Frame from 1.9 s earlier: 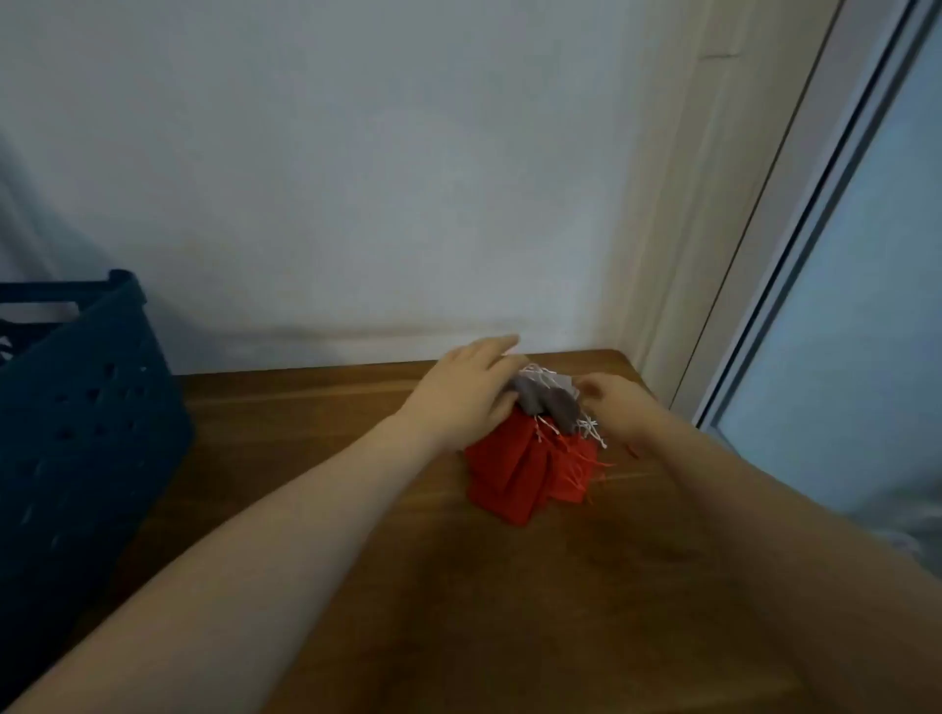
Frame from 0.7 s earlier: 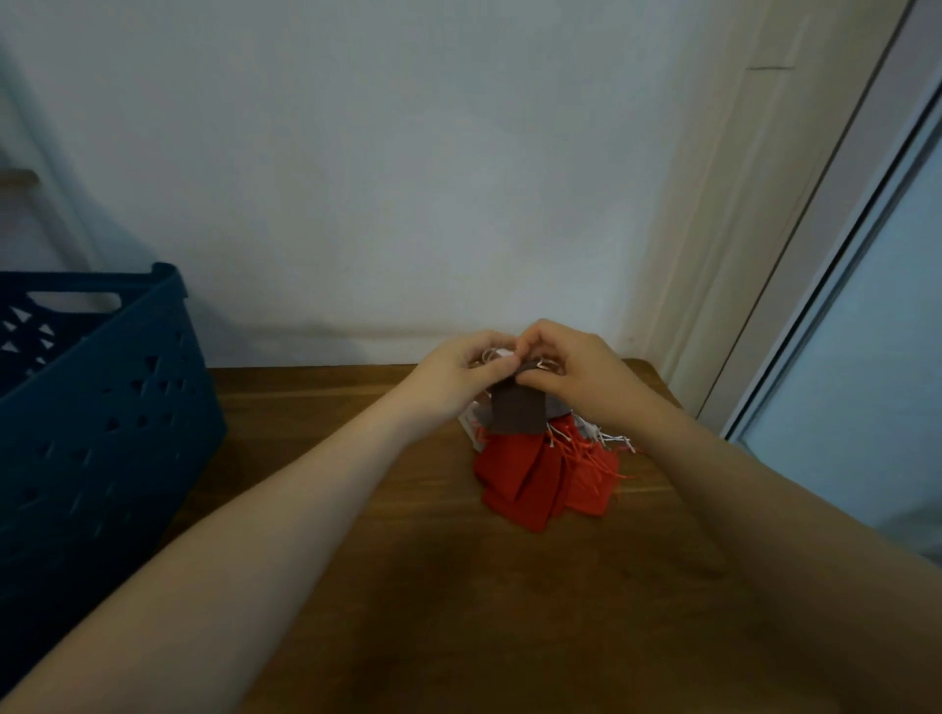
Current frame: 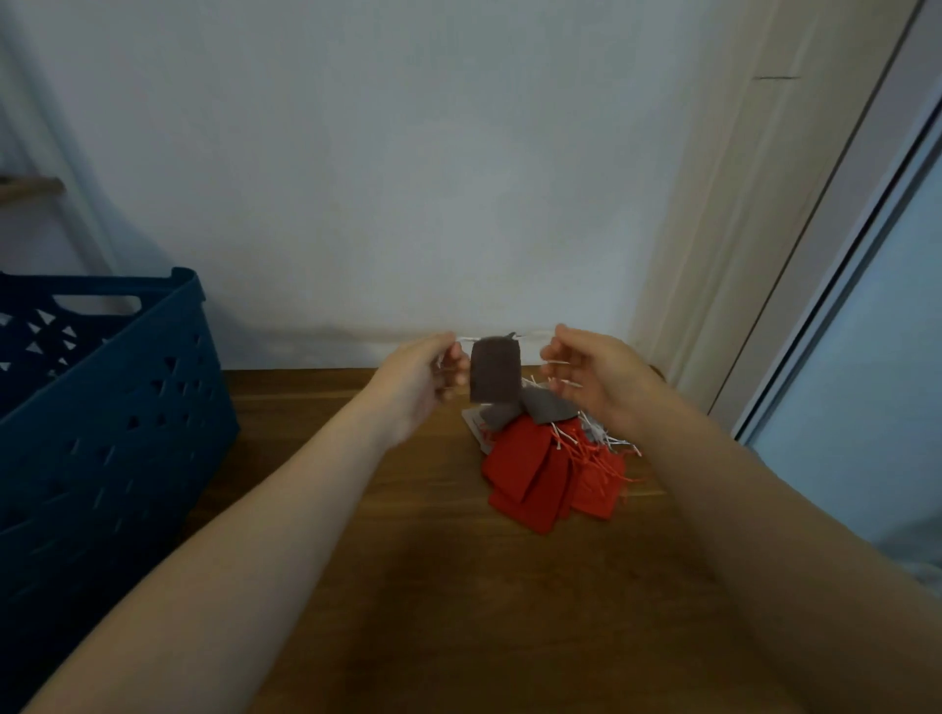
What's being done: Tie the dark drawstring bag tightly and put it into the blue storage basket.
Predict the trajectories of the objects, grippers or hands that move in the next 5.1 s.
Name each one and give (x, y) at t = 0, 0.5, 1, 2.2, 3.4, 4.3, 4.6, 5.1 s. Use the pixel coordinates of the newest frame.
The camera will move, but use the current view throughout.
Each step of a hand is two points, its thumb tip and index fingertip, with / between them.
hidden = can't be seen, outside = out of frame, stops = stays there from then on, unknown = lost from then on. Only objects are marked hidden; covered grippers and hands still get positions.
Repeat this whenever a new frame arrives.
dark gray drawstring bag: (495, 369) (506, 419) (482, 427) (496, 435) (468, 374) (447, 427) (457, 442) (464, 427)
left hand: (453, 335)/(454, 356) (455, 345)/(456, 363) (489, 323)/(493, 350) (501, 373)/(499, 397) (456, 376)/(461, 390) (439, 392)/(441, 388) (453, 399)/(456, 393) (443, 399)/(449, 402)
right hand: (551, 328)/(552, 352) (552, 326)/(542, 356) (497, 343)/(476, 356) (472, 346)/(468, 343) (460, 383)/(443, 362) (454, 396)/(443, 398) (455, 401)/(444, 400) (479, 379)/(481, 406)

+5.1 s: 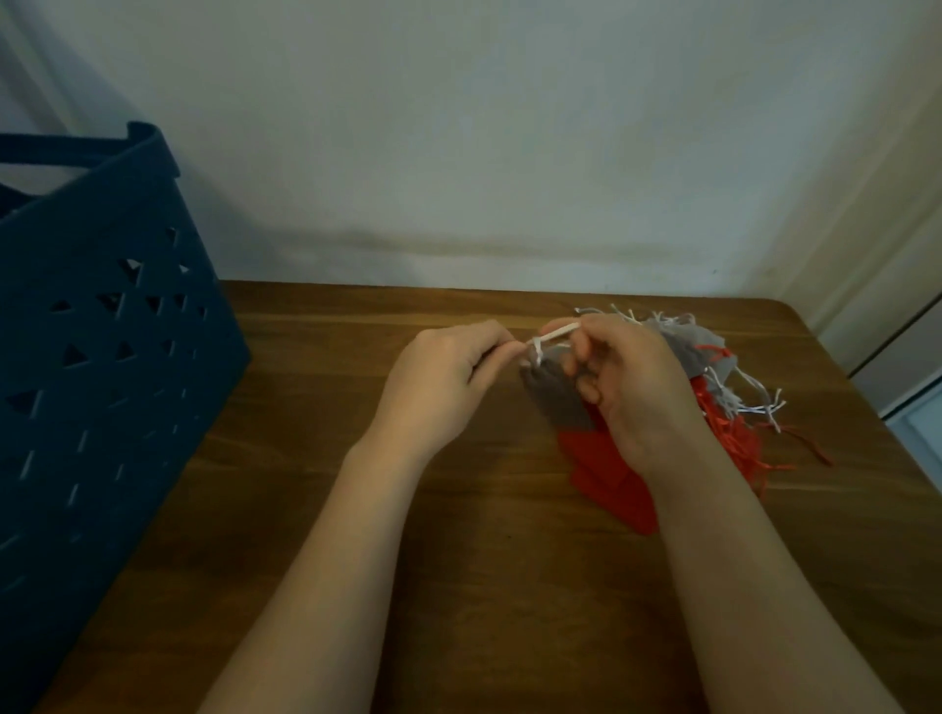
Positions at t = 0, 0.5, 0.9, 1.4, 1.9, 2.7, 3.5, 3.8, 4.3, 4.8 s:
dark gray drawstring bag: (552, 387) (544, 368) (523, 363) (535, 375) (555, 419) (529, 392) (543, 386) (535, 379) (543, 372) (548, 363)
left hand: (518, 341)/(524, 345) (486, 301)/(501, 310) (510, 318)/(518, 295) (539, 324)/(557, 333) (554, 347)/(569, 382) (522, 333)/(525, 374) (541, 350)/(546, 355) (534, 345)/(538, 349) (541, 338)/(550, 338) (560, 349)/(562, 337)
right hand: (575, 315)/(582, 358) (550, 323)/(524, 340) (548, 315)/(528, 329) (555, 316)/(525, 305) (557, 324)/(539, 313) (531, 342)/(508, 324) (552, 330)/(550, 330) (548, 345)/(541, 346) (550, 340)/(545, 352) (562, 343)/(553, 349)

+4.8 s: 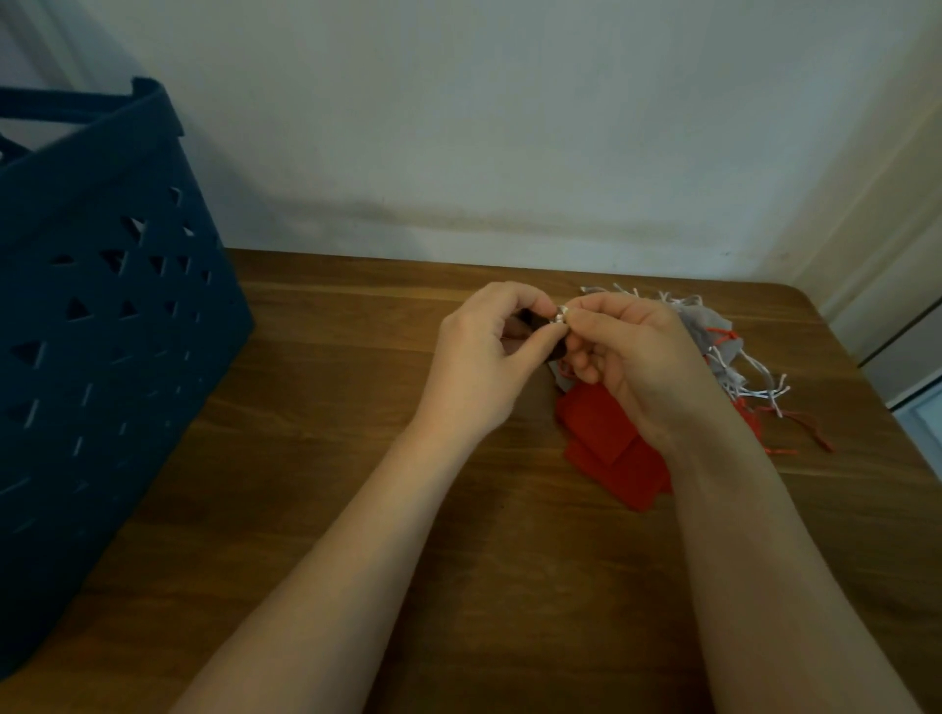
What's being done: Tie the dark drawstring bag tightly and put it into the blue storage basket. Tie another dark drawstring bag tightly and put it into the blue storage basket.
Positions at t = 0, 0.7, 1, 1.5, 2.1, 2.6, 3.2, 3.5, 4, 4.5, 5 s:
dark gray drawstring bag: (546, 336) (562, 341) (572, 348) (384, 349) (222, 330) (359, 127) hidden hidden hidden hidden hidden
dark gray drawstring bag: (680, 338) (680, 338) (680, 338) (680, 338) (680, 338) (680, 338) (680, 338) (680, 338) (680, 338) (691, 325) (581, 402)
blue plastic storage basket: (100, 321) (100, 321) (100, 321) (100, 321) outside (164, 273) (171, 254) (182, 254) (192, 238) stops
left hand: (560, 321)/(561, 309) (524, 316)/(535, 324) (544, 305)/(546, 328) (339, 282)/(361, 303) outside (203, 206)/(235, 160) (184, 226)/(135, 217) (198, 237)/(170, 172) (582, 372)/(595, 350) (621, 327)/(621, 289) (564, 347)/(572, 330)
right hand: (562, 316)/(552, 321) (585, 332)/(591, 308) (591, 313)/(595, 293) (381, 300)/(362, 290) (233, 269)/(204, 253) (399, 78)/(376, 51) (265, 129)/(260, 143) (398, 139)/(359, 120) (691, 325)/(670, 306) (696, 310)/(706, 266) (576, 353)/(573, 269)

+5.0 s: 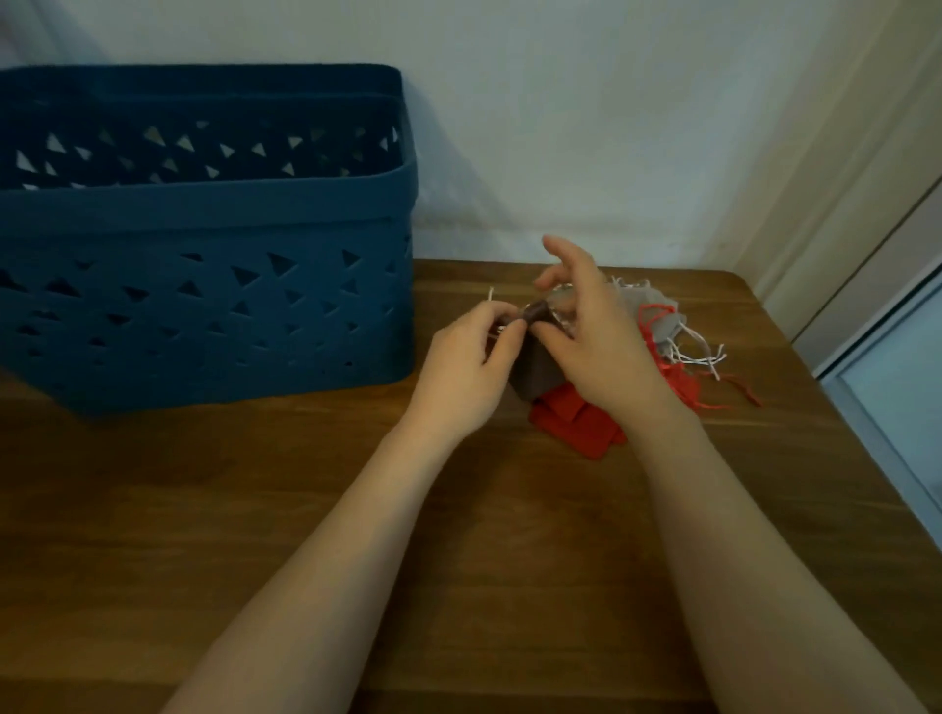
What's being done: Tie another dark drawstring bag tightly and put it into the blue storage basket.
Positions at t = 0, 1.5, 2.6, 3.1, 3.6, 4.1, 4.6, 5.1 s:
dark gray drawstring bag: (536, 358) (505, 431) (530, 427) (526, 449) (522, 436) (528, 419) (528, 417) (505, 445)
left hand: (522, 316)/(530, 303) (463, 294)/(467, 329) (516, 348)/(532, 362) (518, 334)/(527, 381) (521, 355)/(534, 386) (510, 348)/(524, 390) (515, 386)/(523, 393) (510, 396)/(523, 411)
right hand: (534, 323)/(528, 251) (554, 304)/(534, 346) (552, 340)/(522, 324) (555, 355)/(517, 325) (527, 376)/(486, 297) (544, 344)/(522, 296) (541, 361)/(506, 360) (514, 411)/(493, 408)

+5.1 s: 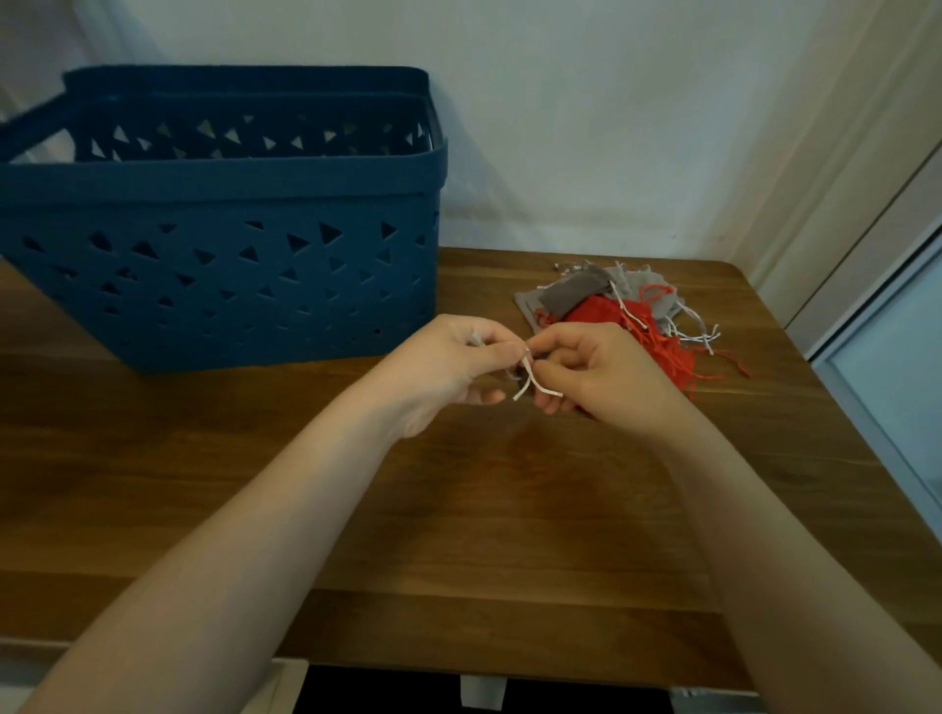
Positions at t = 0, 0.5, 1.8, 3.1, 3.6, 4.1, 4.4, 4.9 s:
dark gray drawstring bag: (523, 374) (531, 391) (514, 381) (490, 388) (516, 355) (521, 350) (539, 397) (548, 387)
left hand: (524, 350)/(535, 363) (519, 348)/(519, 344) (518, 324)/(515, 321) (491, 285)/(503, 320) (523, 318)/(532, 341) (493, 310)/(504, 342) (519, 331)/(513, 368) (530, 324)/(546, 356)
right hand: (527, 364)/(509, 360) (527, 353)/(521, 362) (544, 302)/(550, 337) (507, 334)/(492, 346) (534, 309)/(513, 307) (546, 315)/(533, 293) (525, 304)/(502, 276) (514, 308)/(510, 238)

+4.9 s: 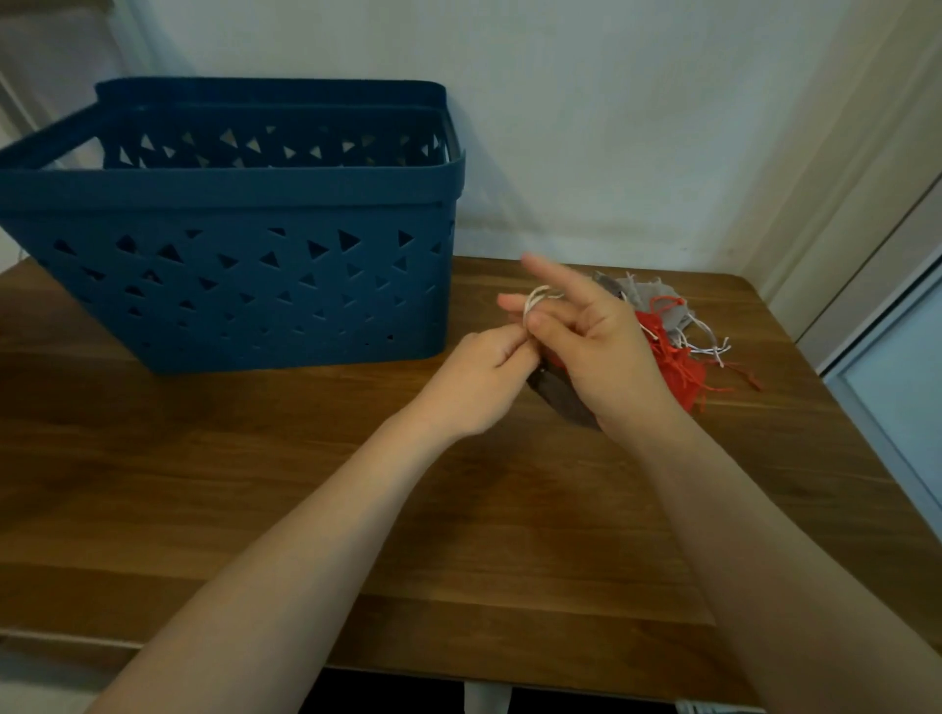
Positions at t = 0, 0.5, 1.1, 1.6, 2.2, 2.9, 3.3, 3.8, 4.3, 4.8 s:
dark gray drawstring bag: (561, 395) (556, 365) (564, 349) (544, 385) (555, 386) (512, 379) (536, 377) (522, 374) (488, 426) (513, 408)
left hand: (543, 333)/(560, 364) (530, 324)/(533, 356) (518, 325)/(529, 334) (520, 344)/(531, 351) (522, 340)/(526, 345) (515, 314)/(496, 320) (505, 324)/(499, 349) (470, 303)/(485, 314) (515, 299)/(514, 329) (535, 340)/(542, 352)
right hand: (528, 316)/(525, 248) (537, 326)/(532, 326) (528, 339)/(519, 339) (525, 351)/(524, 346) (521, 367)/(526, 326) (526, 321)/(520, 322) (560, 327)/(551, 336) (545, 328)/(559, 327) (496, 350)/(486, 360) (530, 327)/(526, 337)

